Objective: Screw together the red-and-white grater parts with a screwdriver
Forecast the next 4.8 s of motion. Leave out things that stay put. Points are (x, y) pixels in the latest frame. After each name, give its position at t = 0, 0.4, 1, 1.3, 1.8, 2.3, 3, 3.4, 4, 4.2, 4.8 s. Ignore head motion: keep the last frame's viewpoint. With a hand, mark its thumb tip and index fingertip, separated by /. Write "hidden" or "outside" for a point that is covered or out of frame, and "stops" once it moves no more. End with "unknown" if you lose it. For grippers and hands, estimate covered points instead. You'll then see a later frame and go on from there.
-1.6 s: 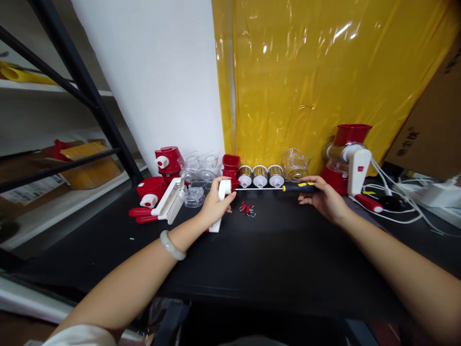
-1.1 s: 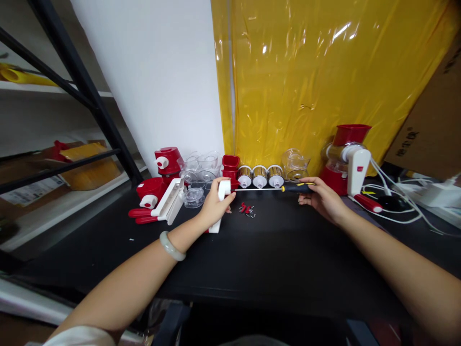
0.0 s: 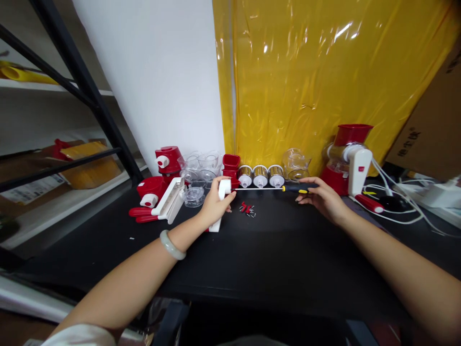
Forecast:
right hand: (305, 189)/(301, 182) (302, 184)/(301, 182) (306, 184)/(301, 182) (306, 188)/(298, 181) (306, 185)/(300, 179) (306, 180)/(300, 179) (309, 186)/(301, 179) (308, 184)/(300, 178) (309, 180)/(300, 180) (310, 178)/(301, 180) (307, 183)/(303, 178)

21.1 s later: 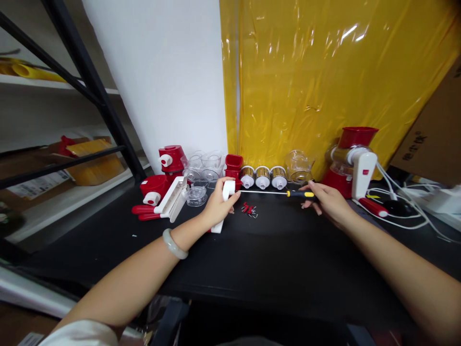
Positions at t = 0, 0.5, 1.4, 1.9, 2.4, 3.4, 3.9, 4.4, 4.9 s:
right hand: (306, 181)/(300, 191) (305, 186)/(302, 186) (308, 181)/(301, 187) (308, 180)/(301, 188) (306, 188)/(304, 178) (310, 179)/(303, 187) (308, 188)/(306, 179) (310, 181)/(306, 181) (308, 182)/(308, 191)

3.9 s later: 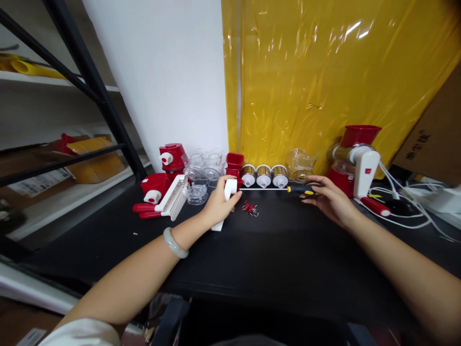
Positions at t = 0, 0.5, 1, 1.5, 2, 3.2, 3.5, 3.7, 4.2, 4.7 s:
right hand: (310, 187)/(308, 178) (312, 180)/(308, 180) (310, 181)/(310, 191) (309, 185)/(308, 179) (310, 182)/(307, 181) (310, 182)/(307, 184) (312, 180)/(305, 186) (314, 178)/(306, 188) (313, 186)/(308, 181) (312, 181)/(308, 182)

